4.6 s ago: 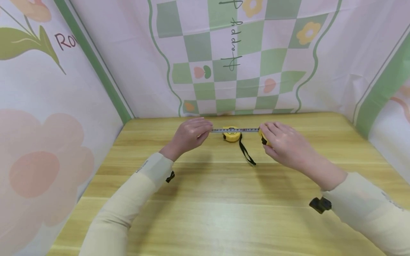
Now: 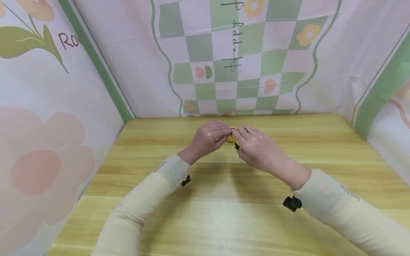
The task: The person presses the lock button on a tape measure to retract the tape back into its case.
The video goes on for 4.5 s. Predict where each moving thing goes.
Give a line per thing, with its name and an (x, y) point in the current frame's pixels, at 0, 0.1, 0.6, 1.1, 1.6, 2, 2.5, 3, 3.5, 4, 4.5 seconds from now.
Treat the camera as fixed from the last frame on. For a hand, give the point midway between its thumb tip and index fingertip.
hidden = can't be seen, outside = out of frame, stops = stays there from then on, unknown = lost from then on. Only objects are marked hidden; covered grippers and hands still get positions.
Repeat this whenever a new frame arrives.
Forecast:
yellow tape measure: (238, 142) (238, 142) (237, 141) (236, 143) (240, 142) (236, 145) (235, 148) (233, 151) (232, 153) stops
left hand: (240, 133) (240, 133) (241, 136) (243, 140) (240, 142) (237, 143) (236, 146) (234, 149) (233, 149) (232, 150) (233, 152)
right hand: (243, 140) (244, 140) (243, 139) (242, 141) (244, 140) (249, 138) (248, 142) (248, 147) stops

